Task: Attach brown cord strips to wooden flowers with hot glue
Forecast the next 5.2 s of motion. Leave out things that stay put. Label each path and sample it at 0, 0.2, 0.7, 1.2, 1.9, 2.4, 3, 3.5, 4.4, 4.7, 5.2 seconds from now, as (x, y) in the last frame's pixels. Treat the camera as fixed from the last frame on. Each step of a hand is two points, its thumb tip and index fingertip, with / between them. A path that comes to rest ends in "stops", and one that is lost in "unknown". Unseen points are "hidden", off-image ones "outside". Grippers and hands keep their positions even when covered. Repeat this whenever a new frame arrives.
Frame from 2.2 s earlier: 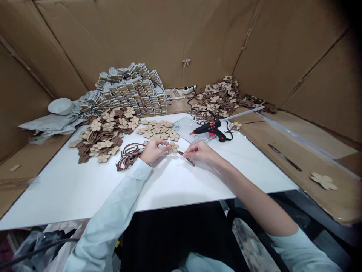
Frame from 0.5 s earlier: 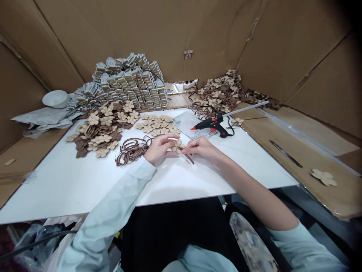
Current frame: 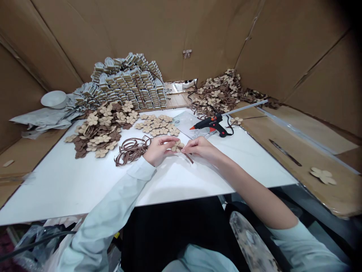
light wooden flower: (175, 139) (175, 139) (175, 139) (175, 139) (175, 139) (180, 145) stops
left hand: (179, 143)/(180, 141) (180, 142)/(180, 141) (180, 144)/(177, 141) (180, 144)/(178, 141) (179, 144)/(176, 141) (178, 144)/(175, 142) (179, 145)/(176, 142) (179, 145)/(176, 143) (181, 147)/(177, 144) (182, 148)/(178, 145) (182, 151)/(180, 136)
right hand: (182, 151)/(182, 153) (182, 151)/(183, 154) (183, 151)/(184, 155) (181, 152)/(182, 155) (182, 150)/(182, 152) (183, 148)/(183, 149) (179, 155)/(181, 145) stops

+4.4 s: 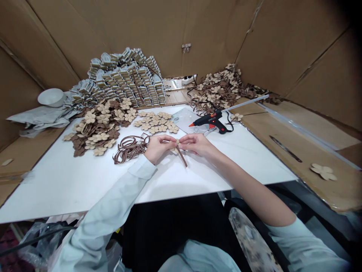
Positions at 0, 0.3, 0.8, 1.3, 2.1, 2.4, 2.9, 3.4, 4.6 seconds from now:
left hand: (179, 144)/(175, 142) (180, 145)/(177, 143) (180, 148)/(179, 133) (178, 139)/(177, 135) (180, 147)/(177, 139) (179, 148)/(176, 138) (179, 147)/(177, 137) (178, 144)/(171, 140) (179, 146)/(167, 136)

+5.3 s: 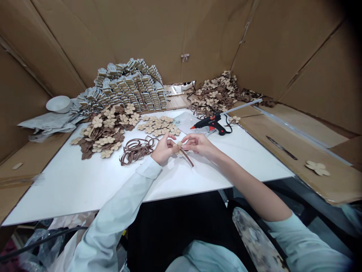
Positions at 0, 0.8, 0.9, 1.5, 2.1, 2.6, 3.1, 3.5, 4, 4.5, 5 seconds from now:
light wooden flower: (179, 147) (181, 143) (181, 144) (178, 147) (183, 156) (167, 139) (168, 141) (176, 148) (183, 136) hidden hidden
light wooden flower: (179, 145) (181, 142) (182, 143) (179, 145) (183, 154) (168, 138) (169, 140) (177, 147) (183, 135) hidden hidden
folded brown cord strip: (186, 156) (188, 154) (187, 154) (184, 157) (182, 167) (174, 146) (174, 144) (185, 159) (186, 149) hidden hidden
left hand: (182, 148)/(174, 140) (185, 145)/(179, 140) (185, 146)/(179, 138) (183, 149)/(176, 139) (184, 160)/(184, 142) (165, 140)/(167, 131) (170, 141)/(159, 132) (183, 148)/(173, 139) (173, 135)/(174, 134) (163, 122)/(164, 124) (162, 136)/(162, 133)
right hand: (183, 148)/(182, 143) (184, 145)/(184, 140) (184, 145)/(184, 140) (182, 147)/(182, 143) (192, 136)/(187, 143) (182, 146)/(176, 143) (183, 139)/(178, 136) (181, 149)/(180, 149) (185, 139)/(184, 137) unknown

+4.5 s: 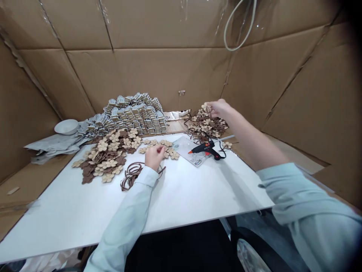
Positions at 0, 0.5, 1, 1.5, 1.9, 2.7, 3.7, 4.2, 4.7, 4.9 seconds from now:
folded brown cord strip: (162, 172) (162, 172) (162, 172) (162, 172) (159, 171) (164, 171) (167, 171) (168, 172) (170, 172) (174, 168)
light wooden flower: hidden hidden (165, 155) (168, 165) (169, 166) (172, 168) stops
light wooden flower: hidden (174, 155) (172, 154) (176, 165) hidden hidden (182, 168) stops
left hand: (164, 147)/(165, 149) (163, 160)/(163, 157) (169, 160)/(165, 151) (165, 165)/(160, 162) (157, 172)/(155, 170) (166, 159)/(164, 160) (173, 159)/(169, 154) (172, 158)/(169, 156) (172, 157)/(171, 156) (170, 155)/(169, 154)

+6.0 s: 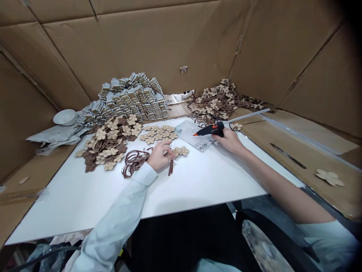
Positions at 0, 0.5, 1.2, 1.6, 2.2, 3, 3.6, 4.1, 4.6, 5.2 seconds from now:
folded brown cord strip: (171, 165) (171, 173) (174, 172) (172, 174) (169, 174) hidden hidden hidden (171, 174) (169, 157)
black and orange hot glue gun: (212, 130) (204, 119) (203, 127) (199, 131) (193, 137) (193, 137) (193, 138) (198, 134) (213, 125) (211, 129)
left hand: (176, 156)/(172, 157) (177, 161)/(175, 162) (181, 168)/(183, 170) (177, 162)/(182, 160) (176, 165)/(176, 166) (175, 165)/(177, 166) (175, 165)/(178, 166) (176, 165)/(180, 165) (179, 164)/(177, 165) (171, 146)/(168, 148)
right hand: (213, 135)/(214, 132) (201, 128)/(208, 126) (203, 133)/(207, 131) (200, 137)/(204, 134) (198, 142)/(200, 138) (199, 143)/(200, 139) (198, 143)/(200, 138) (202, 140)/(204, 132) (212, 131)/(216, 127) (213, 135)/(223, 127)

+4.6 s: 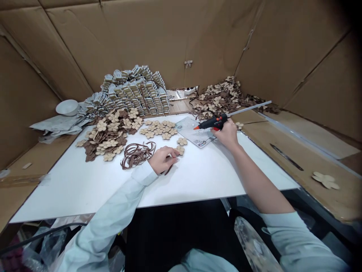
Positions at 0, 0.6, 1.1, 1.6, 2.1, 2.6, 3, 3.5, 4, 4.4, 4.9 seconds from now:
folded brown cord strip: (169, 168) (167, 151) (178, 137) (186, 141) (192, 139) (192, 138) (191, 139) (191, 139) (191, 141) (191, 143) (191, 144)
light wooden flower: (180, 150) (180, 150) (180, 150) (180, 150) (179, 151) (180, 147) (179, 130) (181, 133) (182, 139) stops
left hand: (177, 159)/(175, 160) (169, 141)/(166, 143) (177, 128)/(175, 128) (180, 130)/(180, 132) (179, 146)/(179, 145) (179, 144)/(177, 145) (177, 129)/(173, 131) (180, 135)/(176, 131) (180, 138)/(182, 133) (178, 135)/(180, 131) (182, 135)/(183, 132)
right hand: (212, 129)/(217, 125) (213, 133)/(224, 125) (175, 129)/(176, 132) (180, 136)/(180, 136) (186, 134)/(187, 133) (186, 134)/(187, 134) (185, 135)/(185, 135) (185, 134)/(186, 133) (185, 136)/(184, 136) (184, 140)/(184, 139) (185, 142)/(184, 142)

